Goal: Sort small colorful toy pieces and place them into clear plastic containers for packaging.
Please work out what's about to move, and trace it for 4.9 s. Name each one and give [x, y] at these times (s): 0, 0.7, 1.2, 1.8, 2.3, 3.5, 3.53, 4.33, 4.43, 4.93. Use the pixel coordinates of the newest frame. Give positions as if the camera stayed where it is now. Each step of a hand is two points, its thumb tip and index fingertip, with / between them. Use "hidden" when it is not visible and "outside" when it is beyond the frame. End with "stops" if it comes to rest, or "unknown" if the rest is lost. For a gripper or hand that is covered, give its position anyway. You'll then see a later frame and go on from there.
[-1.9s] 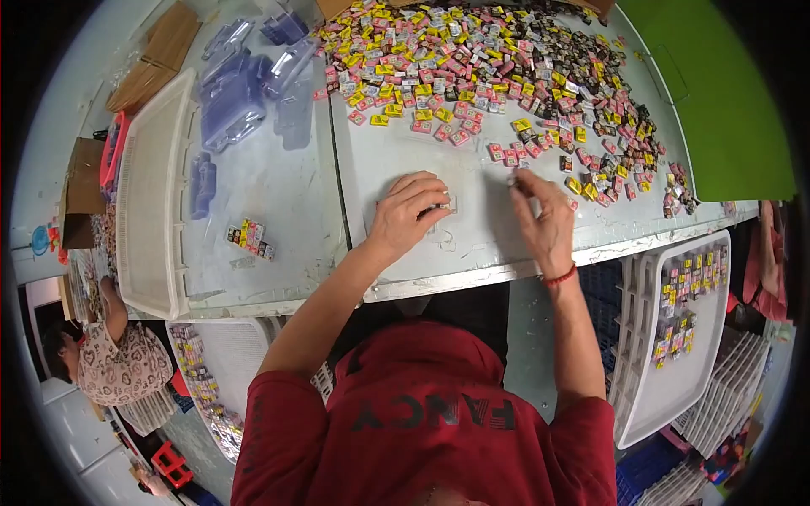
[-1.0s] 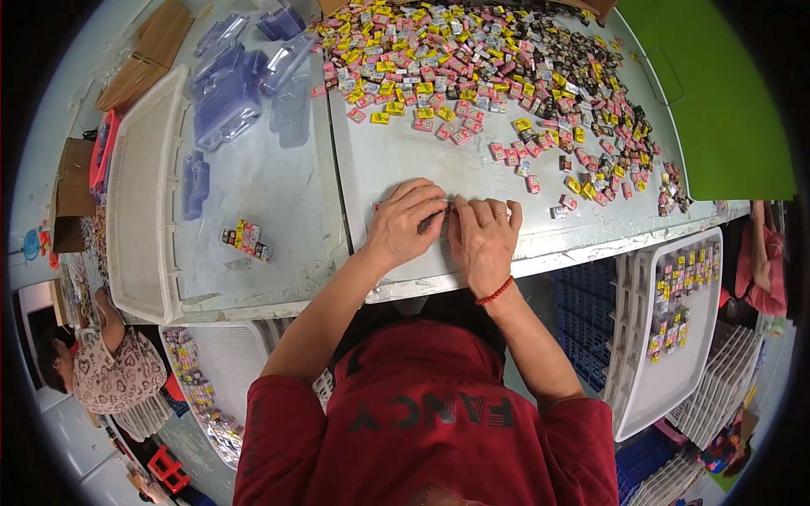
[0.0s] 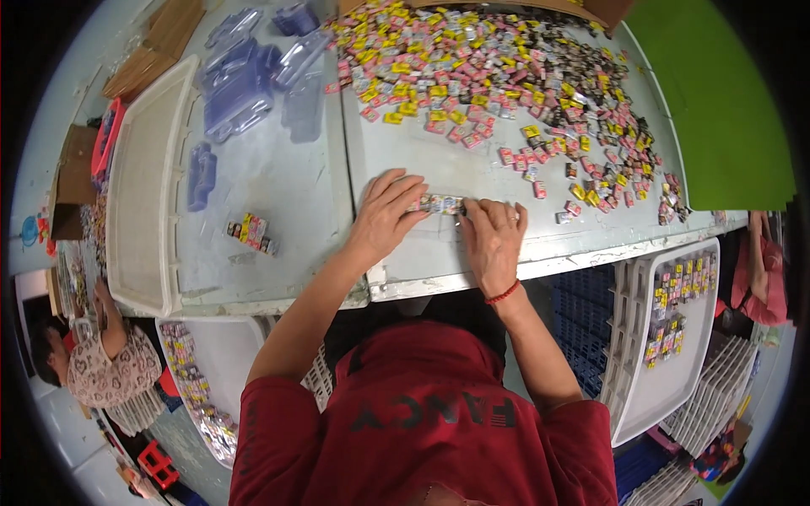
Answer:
small white toy piece: [563, 216] [563, 216] [557, 218] [552, 235] [555, 235] hidden hidden [428, 220] [429, 219] hidden
small pink toy piece: [539, 190] [545, 204] [548, 213] [544, 227] hidden hidden hidden hidden hidden hidden
small yellow toy piece: [578, 192] [578, 192] [578, 192] [578, 192] [586, 202] [558, 235] [544, 234] [438, 218] stops
left hand: [422, 216]/[420, 188] [533, 197]/[537, 186] [538, 221]/[545, 207] [532, 234]/[540, 221] [538, 246]/[548, 227] [533, 249]/[537, 234] [515, 245]/[518, 228] [424, 232]/[424, 220] [427, 231]/[427, 218] [432, 255]/[427, 209]
right hand: [468, 218]/[470, 199] [576, 226]/[583, 214] [567, 219]/[571, 208] [560, 214]/[568, 207] [578, 210]/[584, 199] [561, 239]/[567, 222] [548, 239]/[554, 222] [443, 229]/[442, 217] [444, 228]/[443, 215] [450, 239]/[446, 213]

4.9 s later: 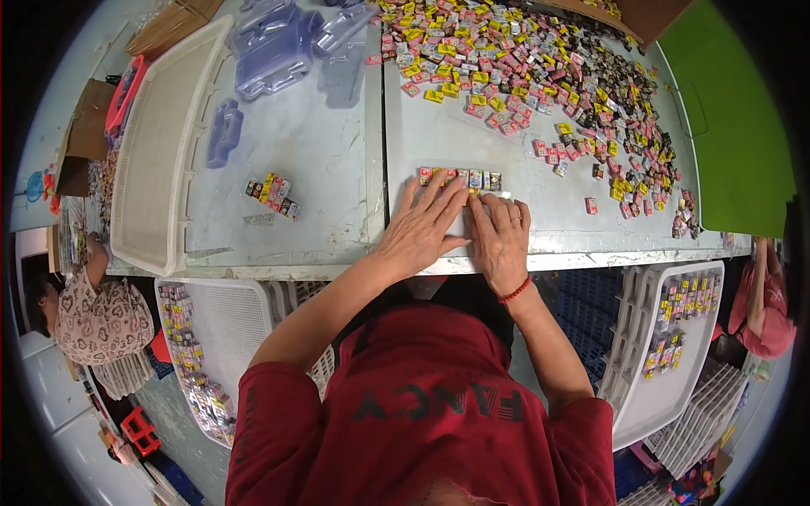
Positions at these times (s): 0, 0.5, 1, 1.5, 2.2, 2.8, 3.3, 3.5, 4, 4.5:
clear plastic blister tray: [461, 186] [461, 186] [461, 186] [461, 186] [456, 187] [449, 187] [303, 183] [267, 195] stops
small black toy piece: [495, 181] hidden hidden hidden [481, 162] [434, 155] [281, 164] [247, 185] stops
small yellow toy piece: [473, 196] [473, 196] [473, 196] [473, 196] [480, 188] [460, 168] [318, 158] [277, 174] hidden hidden
left hand: [456, 237]/[458, 190] [466, 226]/[469, 178] [467, 228]/[467, 179] [467, 226]/[467, 178] [419, 184]/[420, 181] [433, 179]/[441, 186] [300, 194]/[313, 191] [268, 205]/[279, 203] [290, 163]/[288, 161] [375, 111]/[359, 112]
right hand: [477, 223]/[477, 196] [474, 213]/[482, 179] [473, 216]/[483, 184] [477, 224]/[480, 184] [473, 232]/[467, 221] [491, 184]/[493, 185] [347, 162]/[351, 164] [300, 173]/[304, 172] [328, 197]/[332, 186] [395, 218]/[394, 210]

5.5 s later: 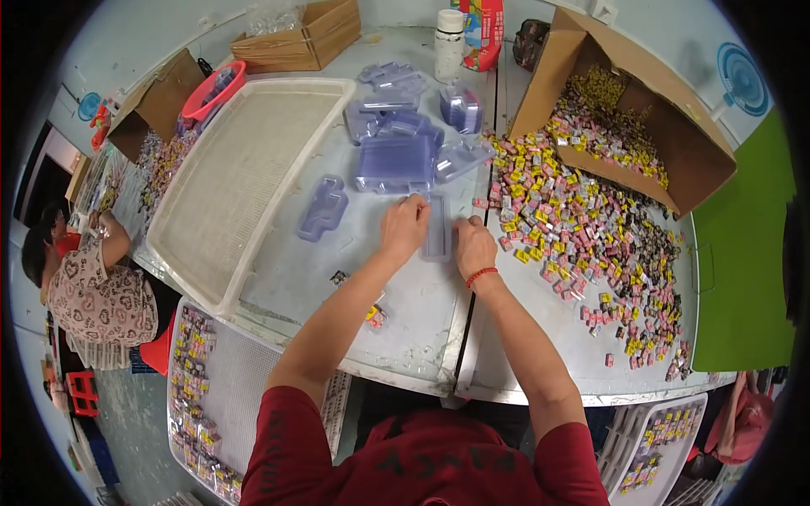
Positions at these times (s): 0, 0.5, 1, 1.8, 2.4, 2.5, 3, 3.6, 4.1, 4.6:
clear plastic blister tray: hidden hidden hidden hidden hidden hidden [426, 217] [499, 348] stops
thin stack of bluish clear trays: [437, 228] [424, 217] [421, 222] [413, 220] [416, 221] [422, 222] stops
small yellow toy piece: hidden hidden hidden hidden hidden hidden hidden [606, 296] [579, 297] [579, 297]
left hand: [430, 208]/[424, 205] [421, 214]/[411, 199] [416, 225]/[413, 217] [413, 222]/[412, 216] [416, 223]/[413, 218] [419, 222]/[416, 218] [394, 211]/[404, 213] [565, 312]/[576, 300] [539, 301]/[558, 277] [562, 316]/[571, 307]
right hand: [455, 231]/[459, 223] [440, 228]/[444, 222] [433, 223]/[433, 218] [430, 223]/[429, 216] [436, 220]/[435, 214] [436, 219]/[436, 214] [449, 211]/[453, 208] [596, 311]/[602, 299] [599, 324]/[603, 310] [578, 346]/[588, 336]

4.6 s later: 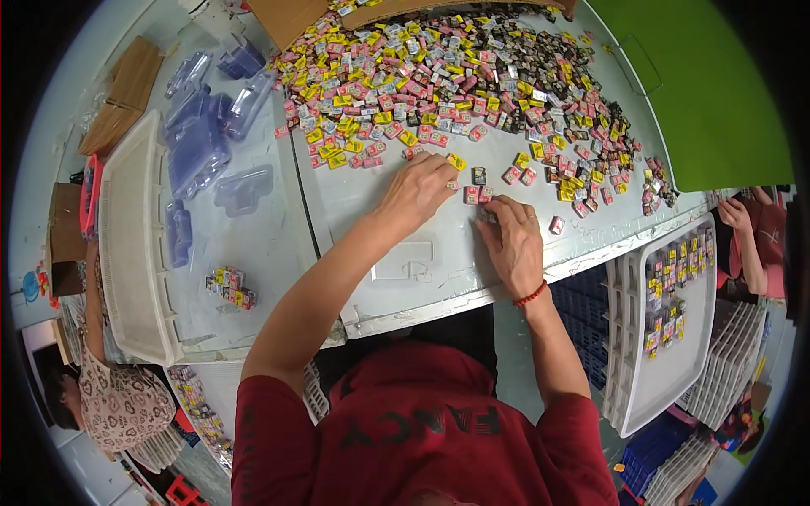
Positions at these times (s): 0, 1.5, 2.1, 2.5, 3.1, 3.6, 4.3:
small yellow toy piece: [456, 162] [456, 162] [461, 168] [460, 162] [383, 247] [385, 256] [378, 258]
small black toy piece: [478, 176] [483, 171] [472, 164] [472, 159] [394, 246] [393, 255] hidden
left hand: [448, 193]/[452, 178] [440, 187]/[437, 175] [451, 179]/[453, 157] [454, 167]/[457, 151] [373, 256]/[381, 238] [379, 269]/[377, 253] [368, 274]/[373, 248]
right hand: [487, 220]/[491, 204] [485, 180]/[482, 163] [480, 173]/[470, 155] [474, 169]/[468, 150] [399, 256]/[398, 240] [400, 263]/[396, 249] [387, 283]/[388, 254]

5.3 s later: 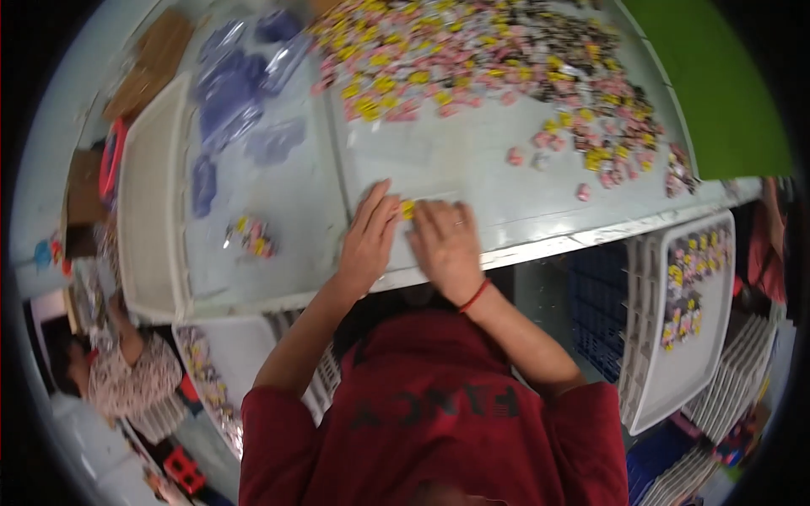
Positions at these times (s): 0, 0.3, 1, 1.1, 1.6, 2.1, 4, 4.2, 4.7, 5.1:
left hand: [390, 220]/[391, 201] [383, 226]/[380, 213] [382, 227]/[378, 216] [383, 227]/[380, 216] [385, 225]/[379, 219] [395, 227]/[401, 202] [547, 155]/[554, 143] [545, 164]/[551, 151] [542, 170]/[549, 157] [531, 151]/[540, 136]
right hand: [415, 236]/[417, 208] [413, 236]/[414, 208] [414, 237]/[414, 207] [415, 237]/[416, 207] [417, 236]/[423, 207] [412, 239]/[422, 205] [597, 165]/[597, 156] [605, 166]/[606, 153] [576, 152]/[578, 147] [558, 149]/[559, 145]

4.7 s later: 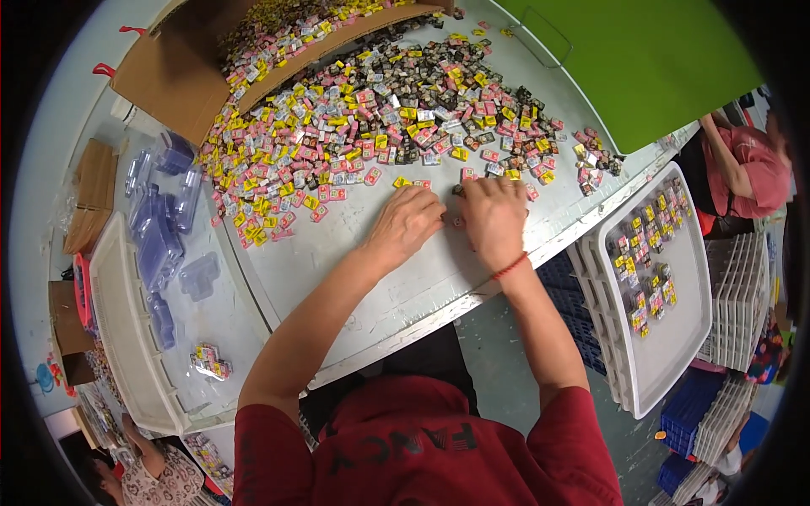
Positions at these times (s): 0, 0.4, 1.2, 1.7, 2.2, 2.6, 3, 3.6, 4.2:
small dark brown toy piece: [443, 216] [428, 198] [357, 243] [309, 275] [362, 287] hidden hidden hidden hidden
small black toy piece: hidden hidden hidden [382, 237] [366, 278] [361, 280] [364, 284] hidden hidden
left hand: [439, 228]/[442, 213] [423, 211]/[427, 195] [445, 201]/[445, 194] [304, 290]/[297, 281] [355, 301]/[348, 291] [351, 305]/[344, 295] [348, 305]/[344, 296] [356, 332]/[339, 298] [401, 243]/[402, 229]
right hand: [469, 197]/[470, 190] [451, 199]/[452, 194] [488, 130]/[503, 127] [387, 247]/[377, 232] [370, 289]/[359, 280] [374, 292]/[356, 282] [368, 285]/[354, 279] [364, 315]/[347, 290] [428, 240]/[428, 226]

